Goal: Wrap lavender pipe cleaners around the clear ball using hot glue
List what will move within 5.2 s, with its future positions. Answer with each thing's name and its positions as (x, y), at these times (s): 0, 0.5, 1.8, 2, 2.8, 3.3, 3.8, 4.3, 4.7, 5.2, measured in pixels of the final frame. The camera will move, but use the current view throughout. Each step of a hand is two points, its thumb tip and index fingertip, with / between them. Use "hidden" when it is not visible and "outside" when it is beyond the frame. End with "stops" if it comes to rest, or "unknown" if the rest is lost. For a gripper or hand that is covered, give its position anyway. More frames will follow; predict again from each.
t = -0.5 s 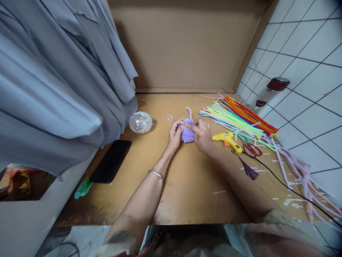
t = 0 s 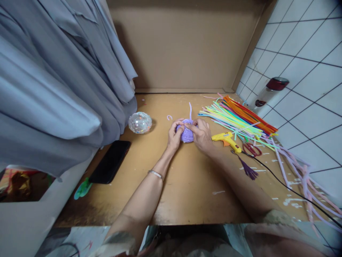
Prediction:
left hand: (183, 125)/(183, 126) (184, 126)/(182, 127) (182, 127)/(176, 128) (182, 128)/(176, 128) (180, 127)/(178, 127) (182, 127)/(177, 127) (181, 125)/(178, 127) (183, 127)/(177, 128) (182, 127)/(178, 127) (184, 128)/(181, 125)

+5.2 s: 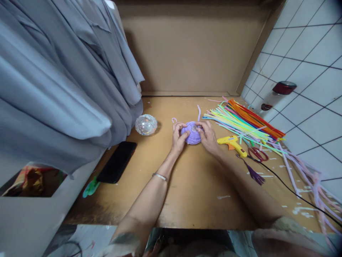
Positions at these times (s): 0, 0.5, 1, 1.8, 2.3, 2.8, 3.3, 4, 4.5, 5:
ball wrapped in lavender pipe cleaners: (192, 133) (194, 133) (193, 132) (192, 131) (189, 130) (186, 128) (185, 127) (185, 126) (194, 129) (195, 132)
yellow hot glue gun: (232, 142) (232, 142) (232, 142) (232, 142) (232, 142) (232, 142) (232, 143) (231, 143) (231, 114) (216, 113)
left hand: (190, 131)/(186, 128) (189, 129)/(190, 129) (196, 136)/(191, 128) (199, 138)/(189, 125) (197, 135)/(185, 124) (194, 133)/(181, 122) (191, 130)/(178, 122) (192, 130)/(178, 121) (200, 138)/(190, 124) (200, 140)/(192, 125)
right hand: (198, 128)/(193, 125) (200, 126)/(195, 125) (200, 127)/(195, 125) (197, 129)/(192, 126) (196, 130)/(192, 131) (195, 134)/(187, 130) (214, 135)/(221, 130) (229, 150)/(237, 149) (228, 122)/(234, 119) (215, 122)/(219, 116)

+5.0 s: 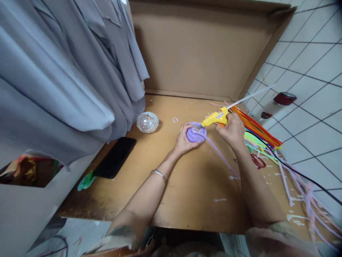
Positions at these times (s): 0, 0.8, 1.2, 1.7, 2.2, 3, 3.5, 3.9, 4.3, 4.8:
yellow hot glue gun: (218, 117) (213, 120) (213, 120) (213, 120) (219, 128) hidden hidden hidden hidden hidden
right hand: (217, 125)/(220, 120) (214, 128)/(216, 125) (214, 128)/(216, 127) (215, 127)/(216, 126) (217, 132)/(224, 132) (203, 129)/(197, 130) (205, 130)/(197, 129) (204, 131)/(197, 131) stops

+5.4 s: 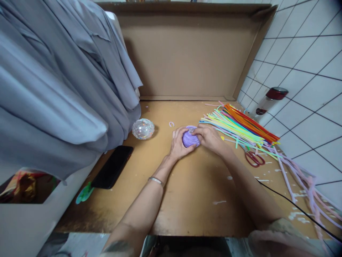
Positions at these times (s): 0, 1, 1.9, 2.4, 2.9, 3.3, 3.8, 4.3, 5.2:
ball wrapped in lavender pipe cleaners: (191, 138) (192, 138) (190, 135) (194, 138) (191, 136) (196, 140) (197, 142) (197, 141) (194, 139)
left hand: (195, 145)/(189, 130) (195, 145)/(190, 132) (193, 144)/(186, 130) (197, 148)/(191, 132) (196, 145)/(188, 129) (198, 151)/(194, 134) (199, 152)/(196, 135) (199, 153)/(196, 136) (198, 149)/(191, 133)
right hand: (198, 134)/(190, 135) (198, 134)/(191, 135) (211, 124)/(209, 125) (198, 123)/(208, 105) (211, 112)/(240, 95) (201, 118)/(200, 119) (196, 133)/(197, 125) (199, 130)/(198, 126) (202, 125)/(200, 125)

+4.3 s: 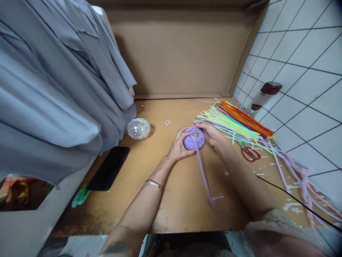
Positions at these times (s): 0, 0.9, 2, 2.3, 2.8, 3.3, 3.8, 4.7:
ball wrapped in lavender pipe cleaners: (193, 139) (191, 136) (184, 133) (185, 136) (184, 135) (185, 134) (189, 139) (185, 132)
left hand: (196, 150)/(192, 134) (195, 146)/(188, 131) (191, 140)/(183, 128) (191, 144)/(185, 129) (192, 142)/(185, 129) (193, 143)/(182, 128) (194, 149)/(191, 135) (194, 144)/(181, 128)
right hand: (195, 127)/(194, 123) (198, 123)/(197, 122) (188, 131)/(186, 124) (187, 132)/(184, 124) (184, 133)/(182, 123) (189, 129)/(190, 122) (191, 126)/(184, 126) (181, 135)/(189, 120)

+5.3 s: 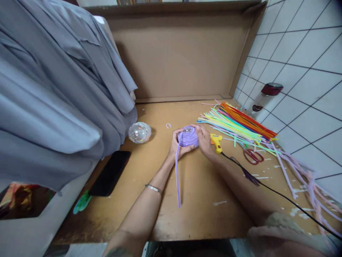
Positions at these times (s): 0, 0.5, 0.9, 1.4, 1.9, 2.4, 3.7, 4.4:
right hand: (197, 125)/(188, 126) (186, 137)/(187, 125) (189, 140)/(186, 126) (190, 139)/(186, 127) (188, 140)/(186, 126) (188, 140)/(185, 127) (191, 133)/(190, 133) (192, 133)/(189, 130)

